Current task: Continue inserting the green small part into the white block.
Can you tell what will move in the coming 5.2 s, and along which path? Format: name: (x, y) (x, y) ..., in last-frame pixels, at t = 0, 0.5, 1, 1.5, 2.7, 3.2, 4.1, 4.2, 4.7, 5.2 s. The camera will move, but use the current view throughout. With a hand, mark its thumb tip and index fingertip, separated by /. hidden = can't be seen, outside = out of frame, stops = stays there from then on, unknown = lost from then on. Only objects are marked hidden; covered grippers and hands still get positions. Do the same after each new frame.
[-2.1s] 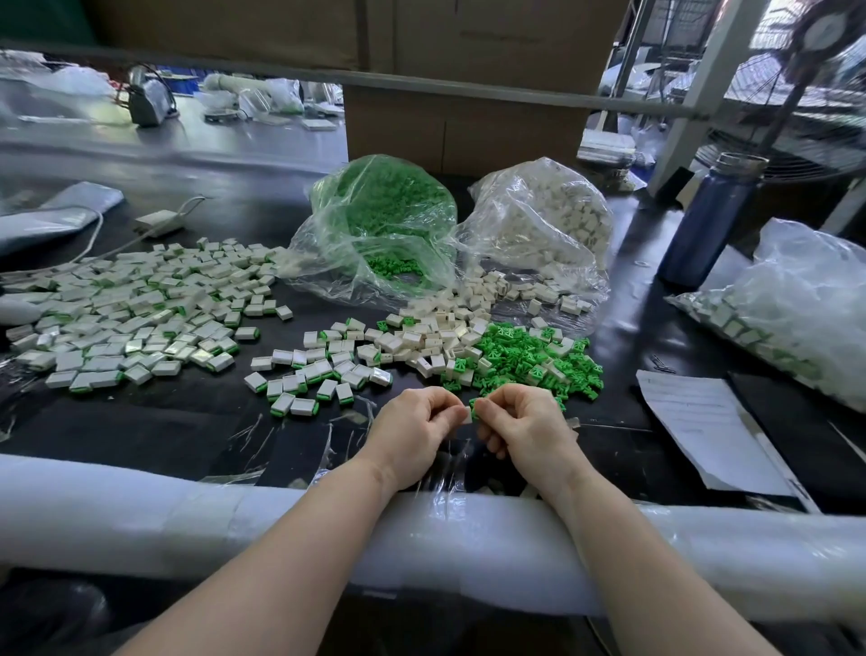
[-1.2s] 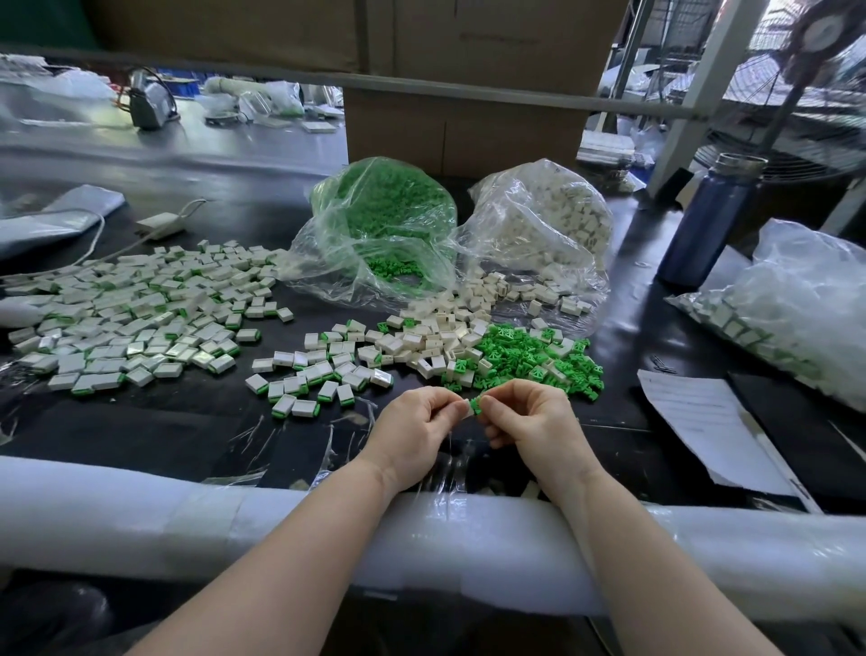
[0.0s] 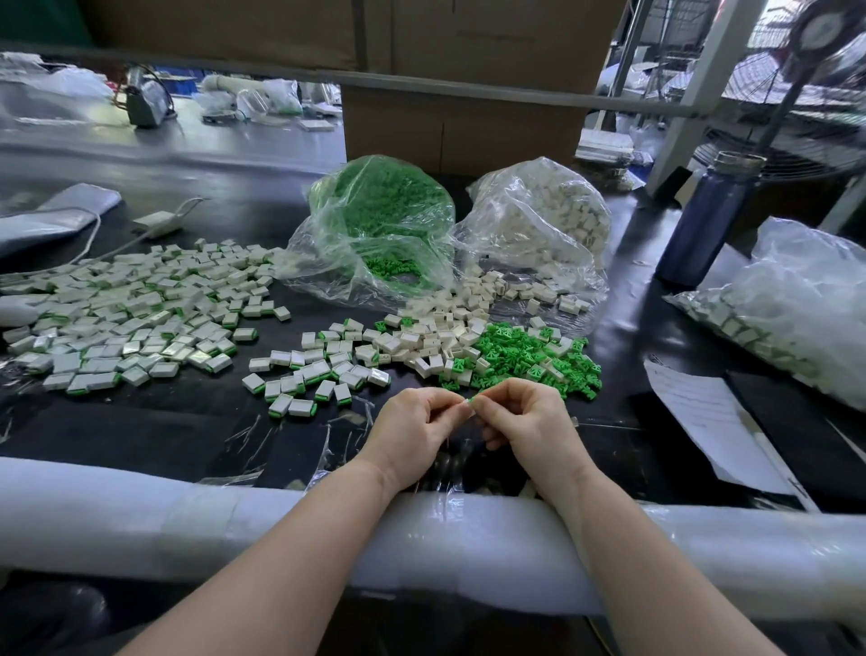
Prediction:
small white block: (467, 406) (465, 407) (463, 411) hidden (463, 411) (463, 408) (374, 366) (376, 366) (358, 384) (358, 384)
left hand: (471, 405)/(475, 407) (471, 404)/(484, 399) (472, 410)/(483, 400) (470, 418)/(484, 407) (473, 408)/(478, 401) (470, 403)/(472, 399) (414, 387)/(379, 359) (417, 389)/(382, 357) (434, 394)/(412, 374) (441, 398)/(428, 371)
right hand: (469, 401)/(470, 408) (471, 384)/(466, 394) (462, 397)/(453, 409) (458, 403)/(451, 419) (463, 389)/(452, 406) (470, 395)/(473, 400) (549, 393)/(543, 362) (554, 394)/(553, 352) (516, 391)/(511, 377) (495, 387)/(495, 367)

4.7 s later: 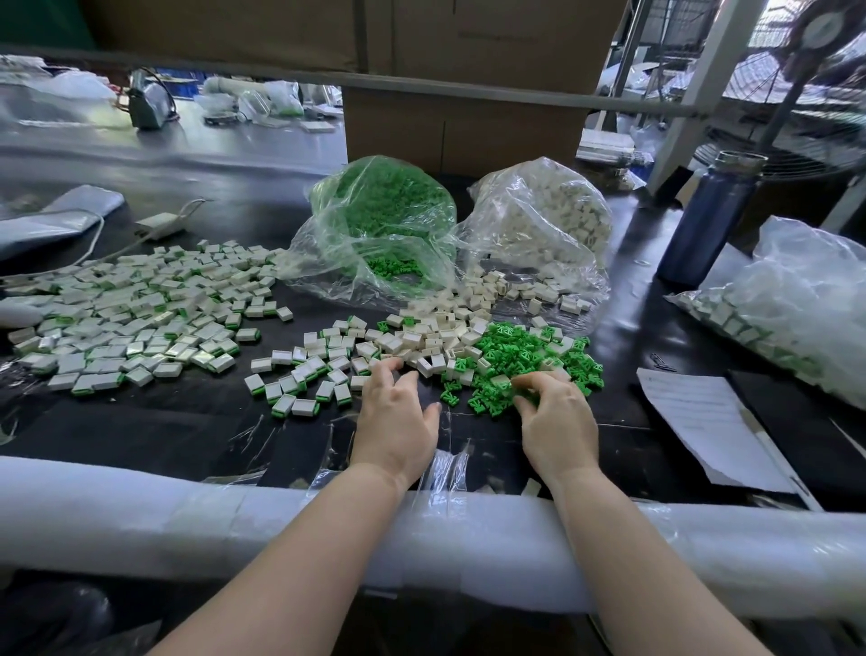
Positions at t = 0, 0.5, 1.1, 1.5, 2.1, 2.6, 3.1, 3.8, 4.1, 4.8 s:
small white block: hidden (497, 388) (471, 396) (455, 405) (458, 404) (459, 403) (465, 411) (467, 424) (469, 422) (466, 408)
small green plastic part: hidden hidden hidden hidden (492, 393) (484, 395) (470, 403) (475, 417) stops
left hand: (436, 393)/(414, 374) (444, 397)/(430, 371) (465, 395)/(462, 361) (455, 402)/(457, 398) (460, 403)/(458, 399) (464, 403)/(464, 397) (467, 407)/(470, 401) (465, 416)/(475, 412) (466, 413)/(478, 408) (469, 403)/(472, 406)
right hand: (518, 390)/(513, 376) (498, 386)/(497, 366) (473, 400)/(469, 383) (464, 408)/(478, 400) (490, 385)/(494, 389) (485, 396)/(483, 392) (473, 406)/(466, 403) (472, 426)/(476, 418) (472, 420)/(477, 411) (476, 402)/(477, 411)

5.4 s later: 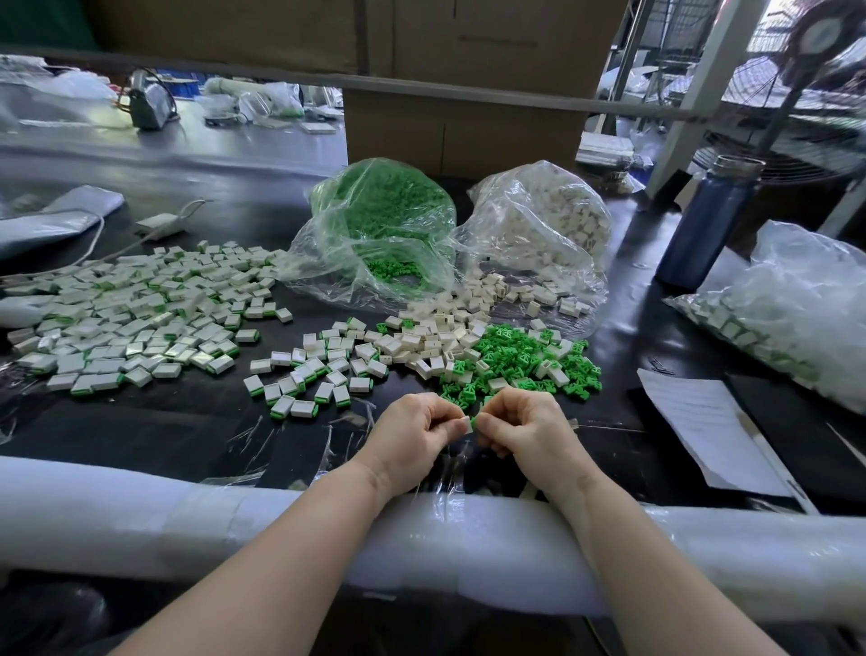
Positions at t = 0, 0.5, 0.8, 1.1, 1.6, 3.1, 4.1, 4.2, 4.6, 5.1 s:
small white block: (465, 423) (467, 428) (469, 430) (466, 414) (466, 414) hidden hidden hidden hidden (467, 405)
small green plastic part: (472, 422) (472, 425) (472, 417) (471, 408) (471, 410) (462, 413) hidden hidden hidden (471, 401)
left hand: (469, 418)/(471, 419) (470, 420)/(472, 419) (474, 422)/(473, 419) (473, 410)/(480, 404) (471, 409)/(480, 403) (468, 422)/(481, 415) (468, 419)/(479, 414) (468, 420)/(479, 415) (472, 423)/(483, 419) (469, 402)/(469, 400)
right hand: (472, 417)/(476, 426) (473, 422)/(477, 428) (470, 427)/(474, 434) (466, 408)/(475, 414) (468, 390)/(454, 409) (465, 405)/(457, 425) (463, 404)/(454, 423) (464, 404)/(453, 420) (465, 405)/(458, 427) (472, 392)/(465, 395)

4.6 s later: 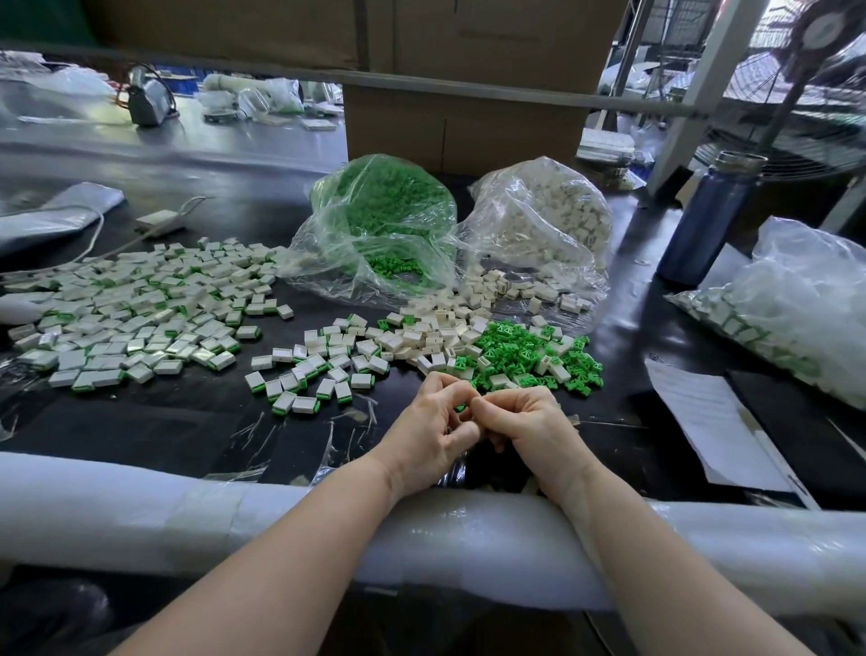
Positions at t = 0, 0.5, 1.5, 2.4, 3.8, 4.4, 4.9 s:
small white block: hidden (469, 401) (378, 365) (372, 381) stops
small white block: hidden hidden hidden (453, 400) (462, 407) (465, 412) (465, 416)
small green plastic part: hidden hidden hidden hidden (482, 391) (472, 404) (471, 405)
left hand: (474, 419)/(485, 415) (470, 397)/(471, 396) (395, 378)/(381, 356) (447, 397)/(456, 390) (465, 407)/(473, 399) (466, 412)/(471, 404) (466, 415)/(472, 405)
right hand: (467, 401)/(460, 423) (474, 388)/(467, 391) (524, 382)/(524, 377) (469, 403)/(465, 396) (479, 394)/(473, 383) (470, 409)/(473, 401) (471, 411)/(467, 407)

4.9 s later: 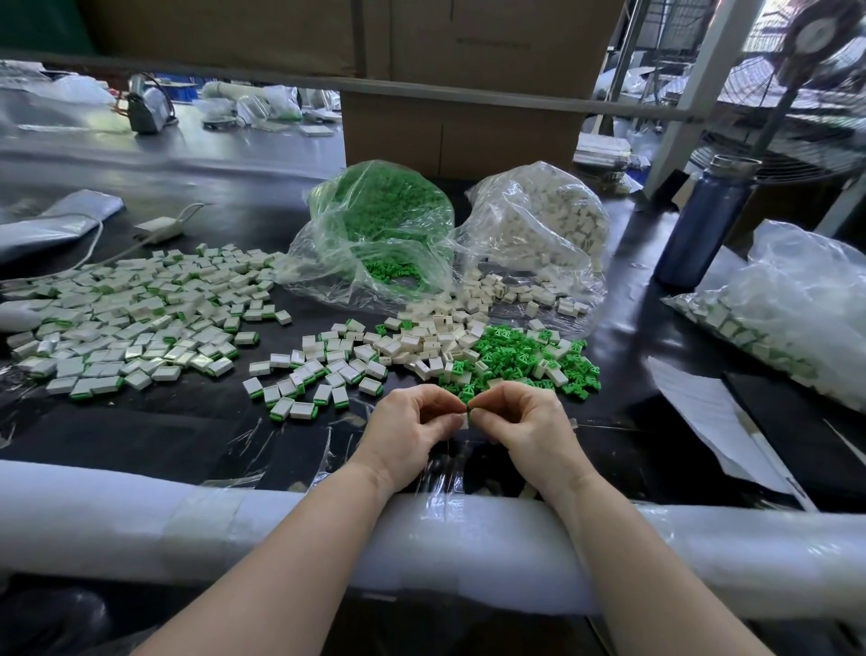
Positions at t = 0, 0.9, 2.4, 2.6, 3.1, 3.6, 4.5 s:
left hand: (463, 419)/(470, 410) (461, 419)/(471, 415) (465, 414)/(473, 424) (468, 416)/(472, 423) (468, 410)/(476, 411) (464, 412)/(472, 411) (469, 424)/(486, 418)
right hand: (469, 415)/(465, 411) (466, 422)/(467, 411) (469, 413)/(472, 423) (472, 417)/(475, 428) (467, 409)/(472, 417) (470, 400)/(472, 405) (462, 412)/(454, 427)

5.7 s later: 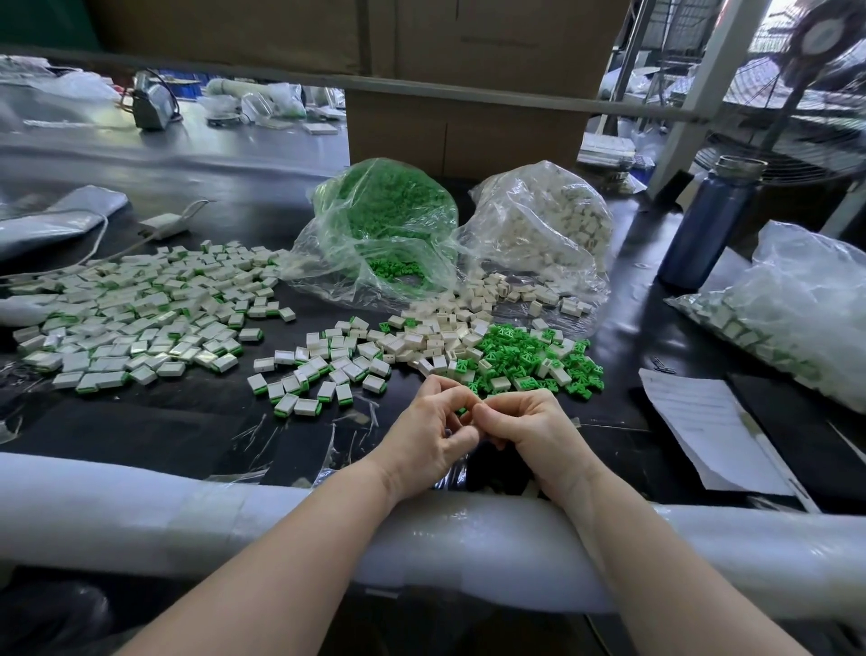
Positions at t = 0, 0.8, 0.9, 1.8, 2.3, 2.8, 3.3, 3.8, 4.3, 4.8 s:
small white block: hidden (467, 411) (468, 411) (379, 364) (377, 372) (375, 380) stops
small white block: (501, 384) (501, 384) (501, 384) (501, 384) (494, 393) (478, 395) (454, 402) (454, 403) (457, 402) (463, 408)
left hand: (475, 425)/(488, 417) (476, 410)/(473, 406) (476, 410)/(474, 406) (418, 389)/(381, 354) (432, 394)/(410, 366) (465, 399)/(461, 379) (452, 402)/(458, 394) (455, 398)/(454, 391) (454, 395)/(467, 391) (466, 408)/(472, 397)
right hand: (466, 411)/(460, 424) (471, 401)/(477, 405) (471, 401)/(476, 407) (497, 392)/(499, 361) (496, 388)/(491, 369) (474, 391)/(480, 386) (463, 410)/(485, 402) (491, 390)/(496, 402) (488, 391)/(484, 393) (481, 396)/(472, 387)

